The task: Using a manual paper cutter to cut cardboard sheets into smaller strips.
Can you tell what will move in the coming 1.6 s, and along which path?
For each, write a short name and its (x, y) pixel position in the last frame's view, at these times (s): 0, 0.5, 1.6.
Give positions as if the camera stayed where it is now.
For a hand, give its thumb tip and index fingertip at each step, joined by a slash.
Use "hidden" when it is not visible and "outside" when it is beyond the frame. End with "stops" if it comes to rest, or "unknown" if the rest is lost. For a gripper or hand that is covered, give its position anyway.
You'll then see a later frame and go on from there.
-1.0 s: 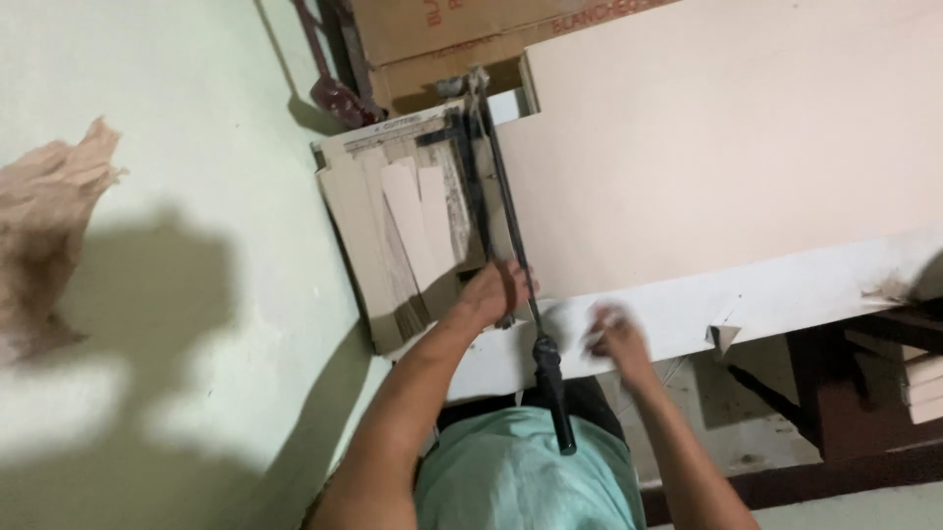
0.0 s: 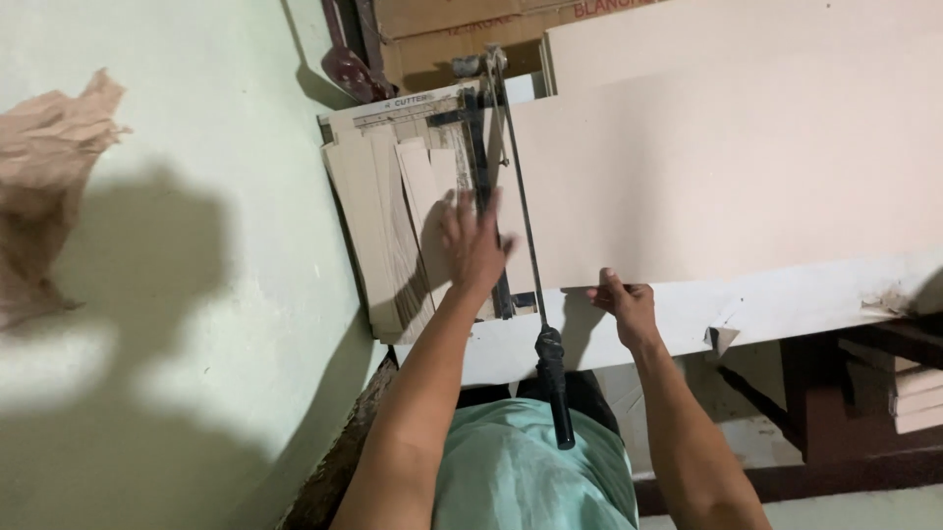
long beige cardboard sheet: (715, 177) (719, 181) (745, 167)
left hand: (517, 239)/(495, 190) (511, 264)/(500, 202) (495, 310)/(491, 317)
right hand: (607, 271)/(600, 283) (522, 374)/(549, 323) (638, 260)/(635, 276)

